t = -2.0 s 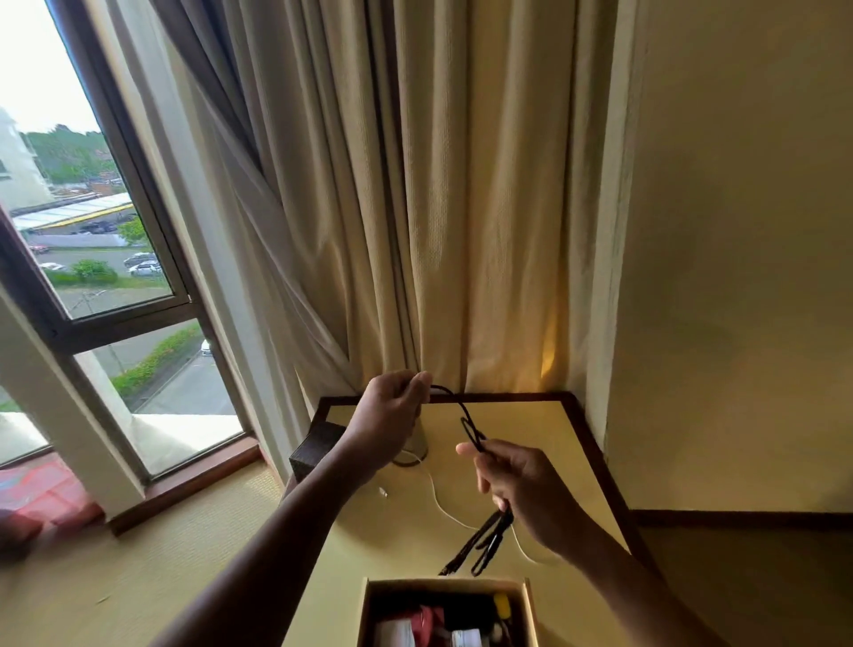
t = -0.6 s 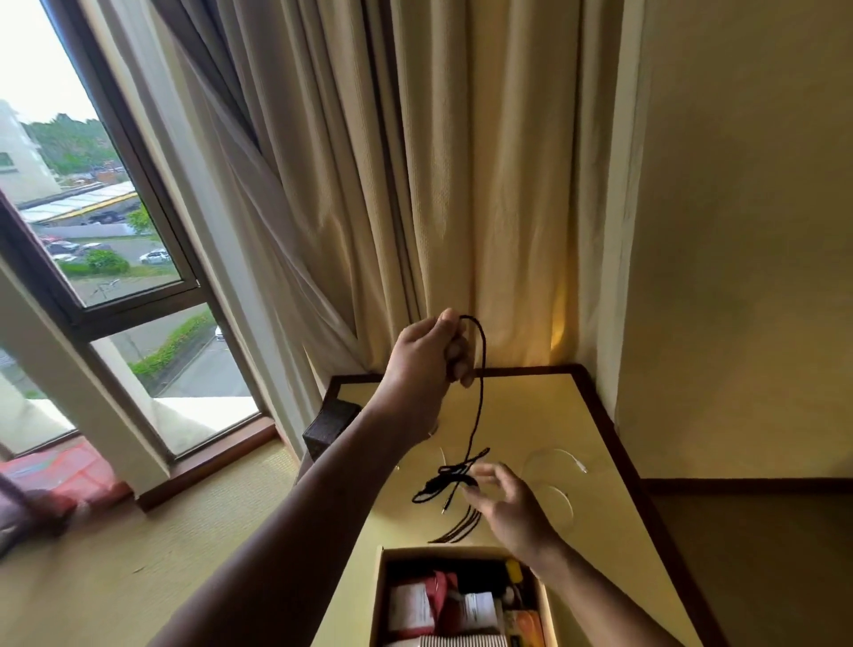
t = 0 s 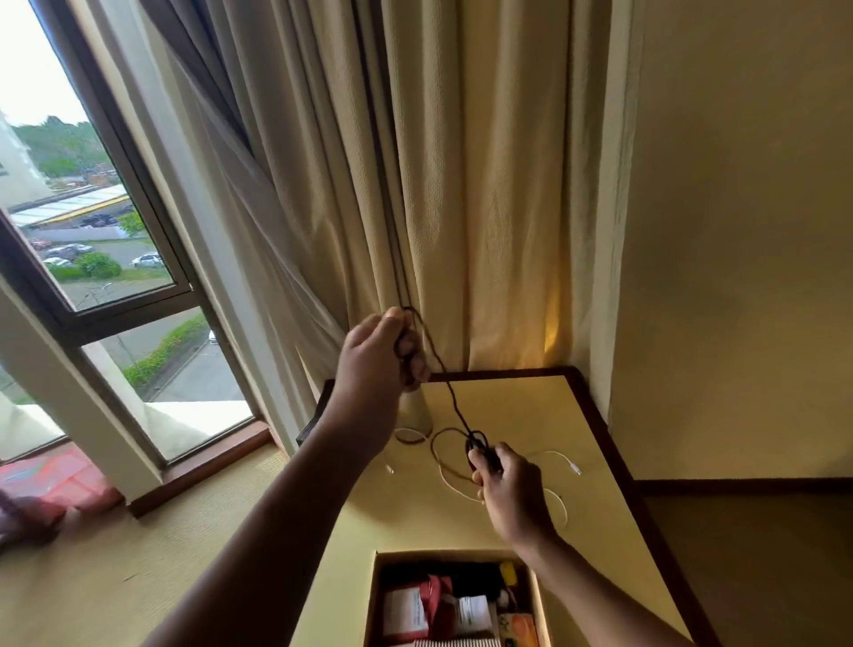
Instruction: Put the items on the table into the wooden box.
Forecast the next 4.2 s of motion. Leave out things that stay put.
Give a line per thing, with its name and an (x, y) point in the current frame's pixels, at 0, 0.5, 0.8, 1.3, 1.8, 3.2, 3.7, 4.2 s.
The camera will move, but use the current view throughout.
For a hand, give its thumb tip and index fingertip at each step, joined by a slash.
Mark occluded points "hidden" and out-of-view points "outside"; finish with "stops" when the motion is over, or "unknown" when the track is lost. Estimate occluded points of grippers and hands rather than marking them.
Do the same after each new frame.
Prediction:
black multi-connector cable: (469, 434) (468, 408) (474, 381) (471, 460) (468, 451) (477, 441) (456, 439) (452, 421)
left hand: (394, 316)/(410, 331) (377, 434)/(380, 451) (389, 448)/(390, 466) (404, 426)/(407, 444) (432, 440)/(421, 462) (432, 411)/(431, 420) (436, 434)/(433, 456) (454, 340)/(468, 344)
right hand: (475, 451)/(477, 462) (539, 362)/(517, 372) (559, 321)/(551, 338) (514, 429)/(514, 433) (526, 403)/(528, 402) (503, 439)/(486, 449) (467, 437)/(448, 449) (450, 440)/(444, 467)

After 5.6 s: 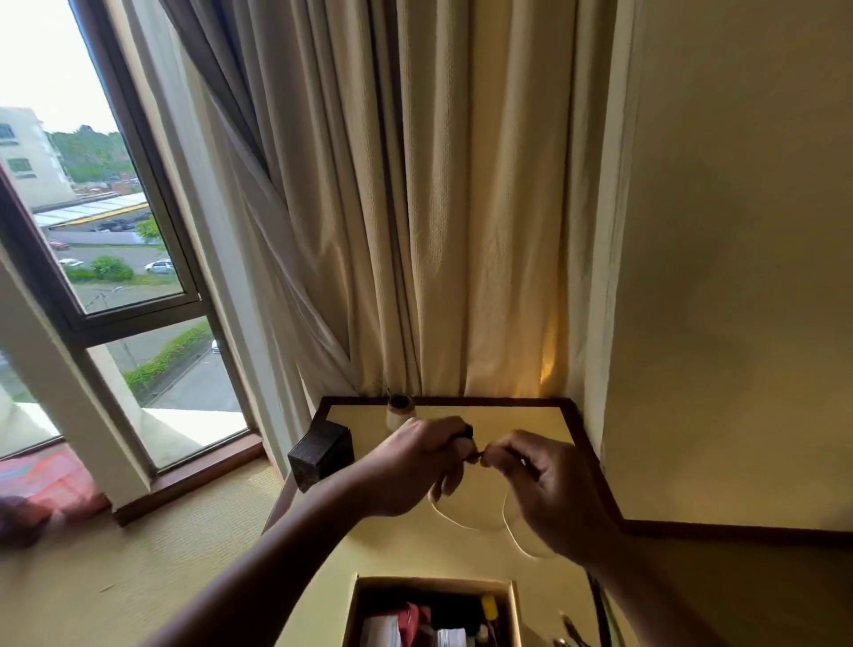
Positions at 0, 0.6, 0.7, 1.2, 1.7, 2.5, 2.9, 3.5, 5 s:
black multi-connector cable: (472, 447) (483, 405) (482, 394) (456, 465) (441, 425) (451, 477) (477, 455) (477, 453) (466, 475)
left hand: (468, 445)/(467, 465) (471, 366)/(494, 372) (481, 362)/(504, 374) (456, 435)/(452, 467) (435, 403)/(455, 416) (446, 437)/(456, 474) (464, 403)/(488, 446) (456, 426)/(472, 439) (454, 437)/(473, 449)
right hand: (489, 447)/(481, 457) (484, 443)/(474, 471) (481, 443)/(472, 481) (468, 463)/(470, 462) (455, 467)/(435, 463) (457, 428)/(457, 433) (488, 405)/(476, 420) (475, 389)/(482, 424) (465, 476)/(479, 470)

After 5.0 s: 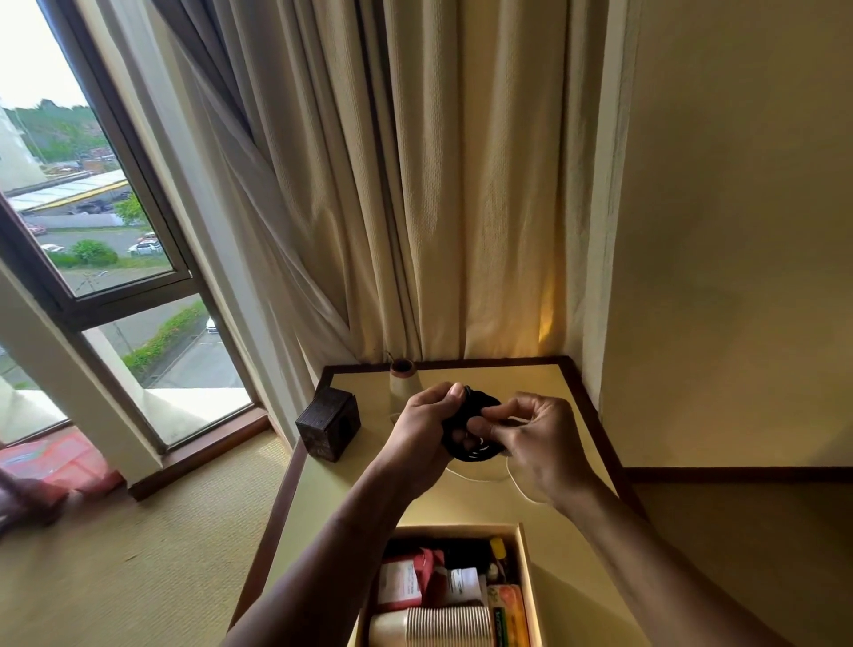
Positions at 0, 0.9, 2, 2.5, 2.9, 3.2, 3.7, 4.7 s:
black multi-connector cable: (473, 426) (486, 455) (498, 624) (493, 618) (499, 604) stops
white charging cable: (507, 479) (507, 479) (507, 479) (507, 479) (507, 479) (476, 454) (454, 441) (465, 389)
left hand: (460, 390)/(479, 402) (483, 436)/(488, 427) (406, 543)/(393, 520) (405, 547)/(392, 521) (407, 545)/(392, 512) (408, 549)/(393, 511) (408, 542)/(395, 512) (465, 343)/(473, 339)
right hand: (472, 426)/(485, 420) (486, 457)/(505, 413) (494, 581)/(491, 577) (513, 583)/(501, 582) (515, 498)/(502, 504) (522, 495)/(528, 499) (527, 448)/(529, 450) (529, 352)/(520, 346)

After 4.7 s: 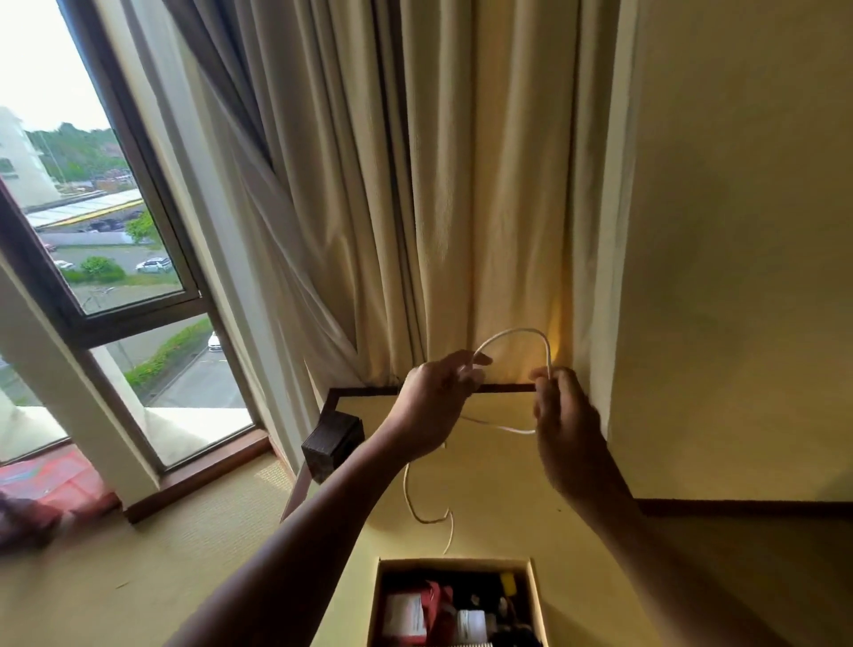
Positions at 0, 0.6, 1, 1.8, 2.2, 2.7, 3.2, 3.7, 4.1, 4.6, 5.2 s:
white charging cable: (496, 426) (478, 484) (464, 438) (489, 384) (474, 358) (501, 426) (475, 409) (483, 360) (482, 405) (497, 434) (482, 435)
left hand: (479, 372)/(487, 368) (448, 420)/(455, 446) (468, 353)/(484, 352) (483, 397)/(508, 410) (482, 365)/(496, 387) (504, 415)/(538, 441) (482, 426)/(483, 445) (497, 362)/(519, 370) (494, 400)/(501, 432) (478, 390)/(501, 429) (455, 399)/(478, 426)
right hand: (543, 383)/(533, 376) (504, 407)/(489, 394) (449, 452)/(440, 435) (511, 378)/(500, 372) (475, 445)/(464, 438) (547, 372)/(542, 367) (507, 442)/(495, 430) (480, 453)/(462, 433) (505, 450)/(497, 427) (509, 398)/(486, 402) (497, 411)/(484, 404)

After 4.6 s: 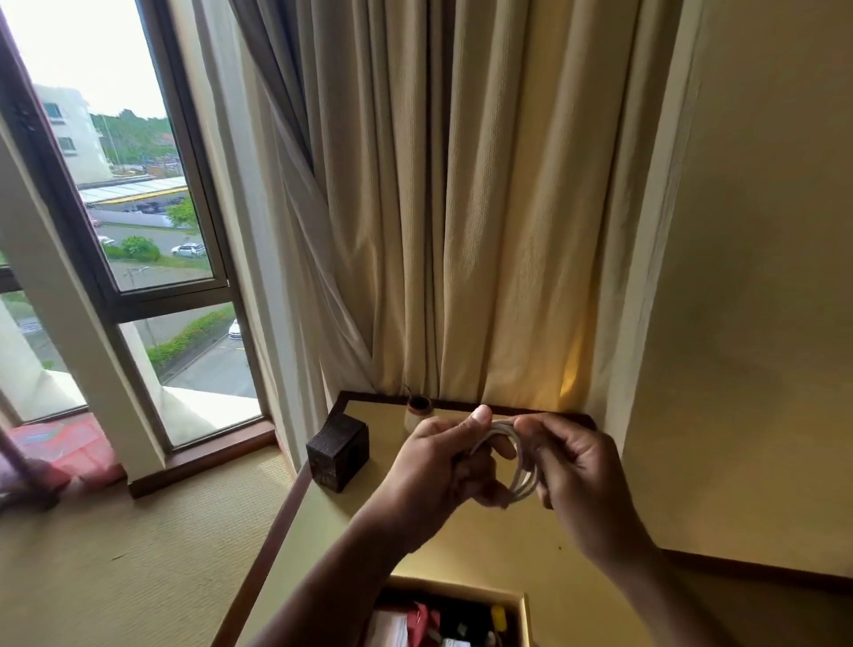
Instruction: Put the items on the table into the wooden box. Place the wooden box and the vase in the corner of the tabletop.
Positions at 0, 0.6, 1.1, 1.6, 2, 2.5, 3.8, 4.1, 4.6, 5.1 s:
white charging cable: (507, 462) (492, 459) (491, 474) (481, 475) (495, 489) (473, 482) (495, 645) (496, 644) (565, 427) (565, 427)
wooden box: (445, 623) (445, 623) (445, 623) (445, 623) (445, 623) (445, 623) (445, 623) (445, 623) (416, 625) (489, 541)
left hand: (492, 414)/(512, 458) (467, 420)/(488, 451) (481, 430)/(498, 458) (472, 428)/(475, 453) (484, 436)/(493, 463) (457, 437)/(470, 463) (383, 634)/(372, 591) (381, 642)/(368, 583) (363, 617)/(364, 591) (423, 538)/(419, 510)
right hand: (524, 427)/(499, 428) (509, 438)/(496, 429) (475, 491)/(490, 478) (501, 490)/(473, 458) (474, 484)/(477, 475) (503, 484)/(494, 478) (511, 615)/(507, 621) (509, 635)/(508, 636) (531, 639)/(522, 629) (575, 549)/(562, 540)

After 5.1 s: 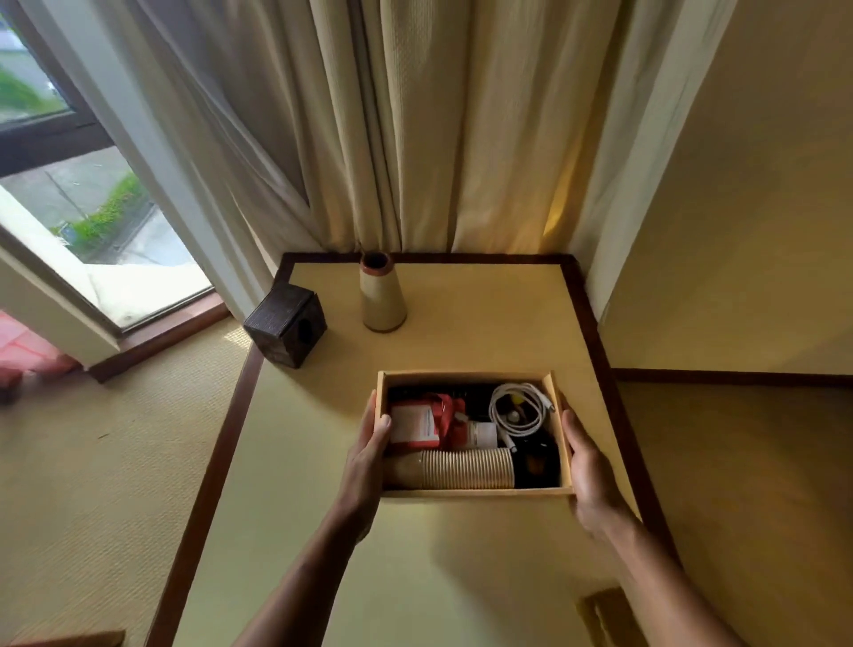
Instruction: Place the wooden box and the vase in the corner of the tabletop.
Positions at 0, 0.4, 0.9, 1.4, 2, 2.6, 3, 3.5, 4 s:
wooden box: (472, 435) (528, 300) (529, 285) (519, 269) stops
cream vase with brown rim: (381, 292) (381, 292) (381, 292) (385, 285) (429, 263) stops
dark cube tissue box: (285, 324) (285, 324) (285, 324) (285, 324) (285, 324) (285, 324) (289, 314) (364, 284) (386, 284)
left hand: (393, 416)/(386, 384) (464, 295)/(464, 283) (474, 269)/(481, 268) (406, 290)/(368, 270) (445, 269)/(423, 246) (407, 279)/(388, 254) (314, 311)/(287, 288) (346, 257)/(348, 259) (366, 259)/(369, 263)
right hand: (566, 409)/(548, 394) (594, 277)/(574, 290) (578, 265)/(570, 276) (483, 328)/(488, 294) (483, 305)/(477, 280) (468, 289)/(479, 270) (459, 305)/(473, 273) (460, 313)/(471, 275) (458, 314)/(471, 275)

